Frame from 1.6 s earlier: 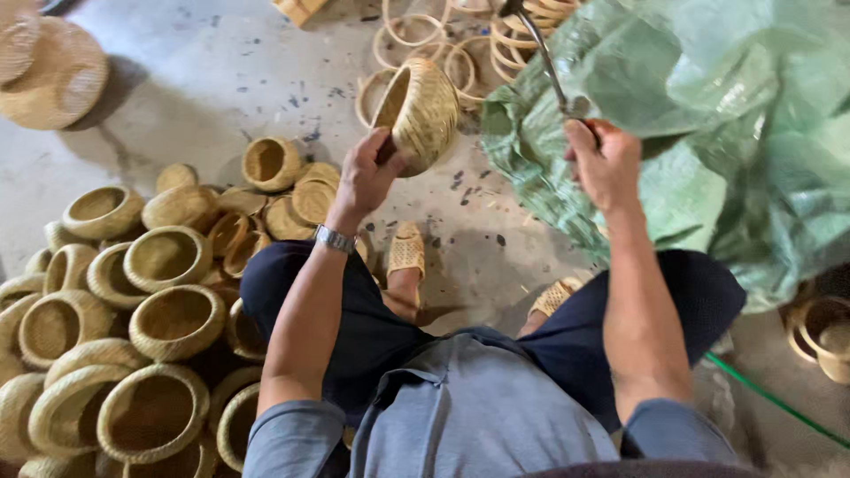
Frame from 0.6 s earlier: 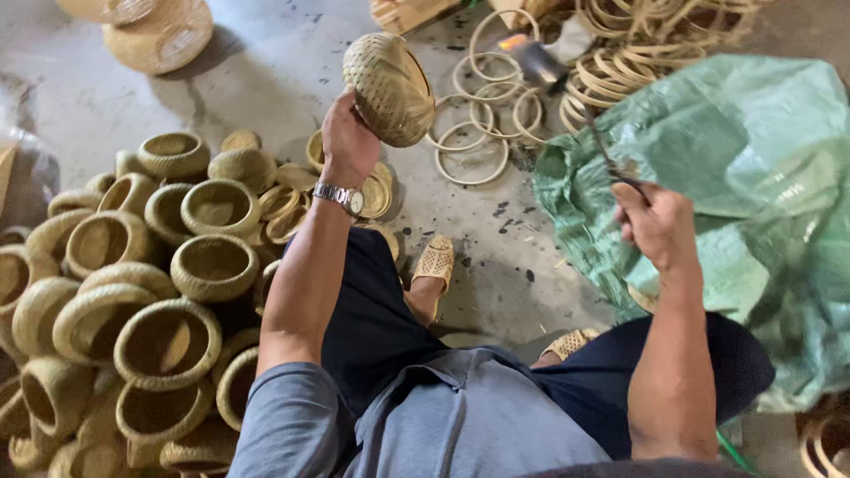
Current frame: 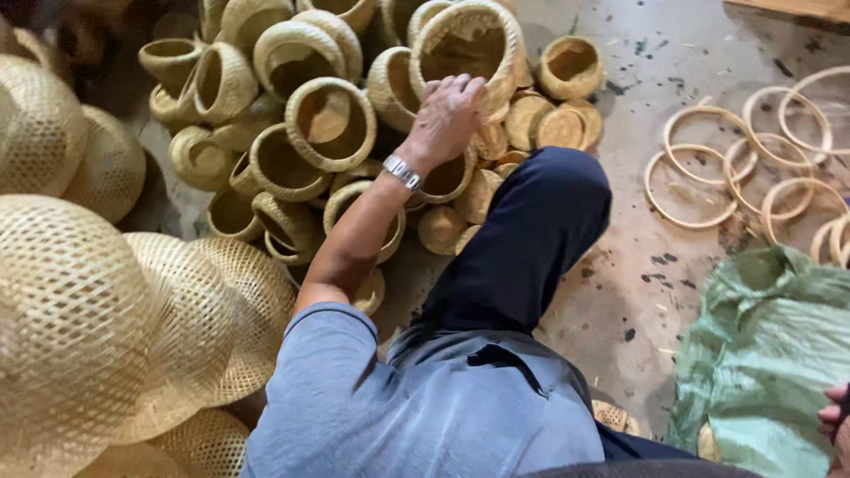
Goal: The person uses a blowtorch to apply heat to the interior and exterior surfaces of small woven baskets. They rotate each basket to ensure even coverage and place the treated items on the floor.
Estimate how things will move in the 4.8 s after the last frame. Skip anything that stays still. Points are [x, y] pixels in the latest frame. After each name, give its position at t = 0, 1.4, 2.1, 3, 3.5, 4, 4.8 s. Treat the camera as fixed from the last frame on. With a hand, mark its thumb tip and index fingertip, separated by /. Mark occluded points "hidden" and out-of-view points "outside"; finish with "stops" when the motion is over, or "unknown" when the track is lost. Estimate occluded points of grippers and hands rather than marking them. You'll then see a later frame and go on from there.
blowtorch with black handle: [842, 396] hidden outside outside outside outside outside
large green plastic sack: [768, 365] [768, 365] [768, 365] outside outside outside outside
small round woven basket: hidden hidden hidden outside [817, 334] [713, 324] [638, 300]
left hand: [479, 112]/[481, 83] [653, 363]/[706, 337] [712, 364]/[696, 341] outside [831, 377]/outside [704, 355]/[701, 348] [627, 301]/[621, 298]
right hand: [848, 376]/[824, 394] outside outside outside outside outside outside

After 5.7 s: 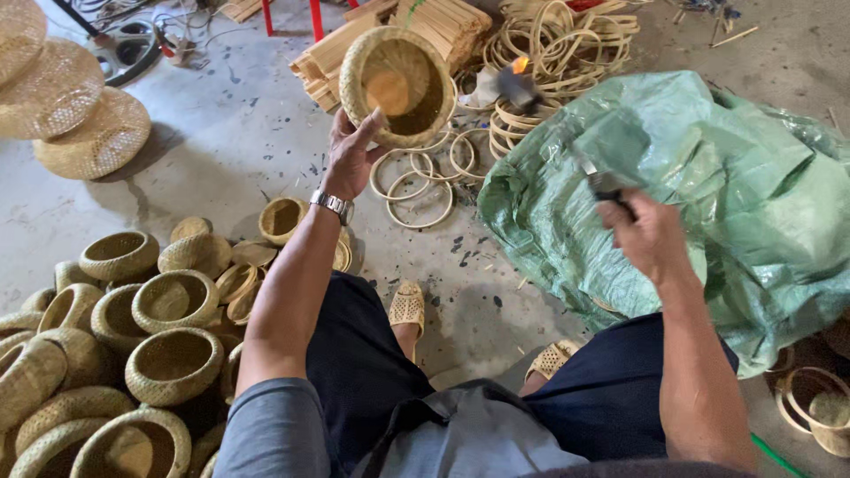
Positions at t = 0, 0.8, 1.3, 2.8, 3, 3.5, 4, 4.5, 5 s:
blowtorch with black handle: [579, 157] [531, 143] [521, 146] [503, 149] [491, 171] [493, 168] [478, 164] [481, 151] [493, 153]
small round woven basket: [397, 88] [417, 107] [415, 112] [412, 105] [412, 102] [404, 117] [408, 118] [403, 112] [385, 107]
left hand: [377, 116]/[369, 103] [394, 125]/[382, 102] [408, 135]/[382, 96] [408, 142]/[375, 96] [414, 145]/[374, 92] [370, 129]/[360, 89] [345, 114]/[371, 102] [365, 120]/[376, 115] [373, 124]/[344, 103]
right hand: [602, 209]/[604, 197] [561, 182]/[565, 171] [553, 185]/[555, 173] [528, 191]/[540, 174] [519, 201]/[528, 185] [531, 199]/[527, 191] [517, 194]/[515, 183] [501, 194]/[517, 183] [521, 196]/[531, 194]

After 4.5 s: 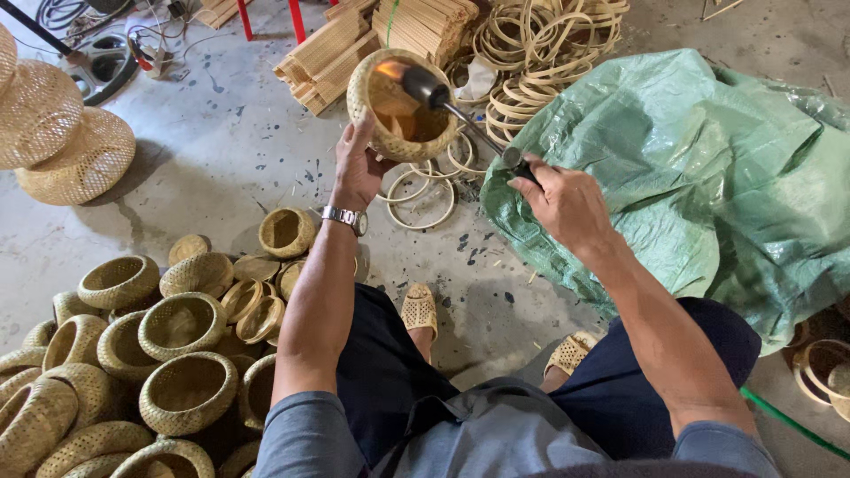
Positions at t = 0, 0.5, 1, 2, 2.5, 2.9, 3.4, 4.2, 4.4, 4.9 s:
blowtorch with black handle: [489, 141] [501, 142] [524, 141] [578, 118] [551, 147] [545, 158] [545, 157] [568, 153] stops
small round woven basket: [402, 105] [383, 101] [394, 126] [497, 181] [492, 216] [488, 222] [488, 225] [487, 198] [495, 196] [506, 221]
left hand: [365, 116]/[374, 109] [373, 119]/[340, 99] [362, 120]/[345, 103] [435, 152]/[447, 127] [467, 166]/[488, 166] [473, 175]/[487, 173] [457, 157]/[477, 177] [416, 155]/[453, 154] [435, 160]/[455, 152] [471, 174]/[486, 173]
right hand: [513, 184]/[527, 171] [533, 185]/[543, 182] [556, 179]/[554, 173] [547, 174]/[561, 177] [539, 191]/[549, 197] [528, 198]/[538, 205] [542, 192]/[537, 202] [550, 194]/[553, 202] [556, 189]/[552, 198] [552, 206]/[564, 191]

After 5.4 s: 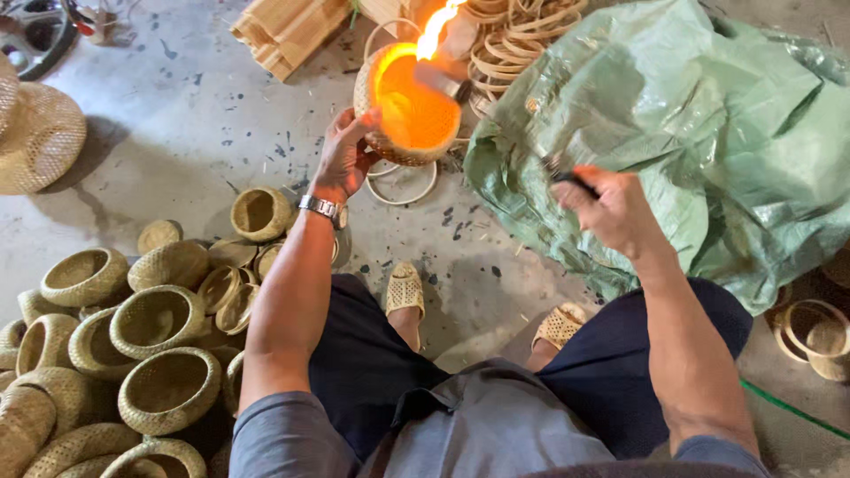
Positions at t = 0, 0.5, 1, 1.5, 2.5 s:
blowtorch with black handle: [521, 143] [490, 125] [486, 139] [476, 144] [469, 132]
small round woven basket: [408, 104] [372, 73] [362, 62] [359, 65] [350, 105]
left hand: [376, 116]/[375, 107] [390, 128]/[330, 63] [370, 127]/[310, 57] [346, 123]/[310, 58] [324, 124]/[307, 99]
right hand: [554, 186]/[558, 189] [521, 171]/[535, 162] [524, 168]/[534, 167] [520, 170]/[524, 170] [509, 173]/[516, 158]

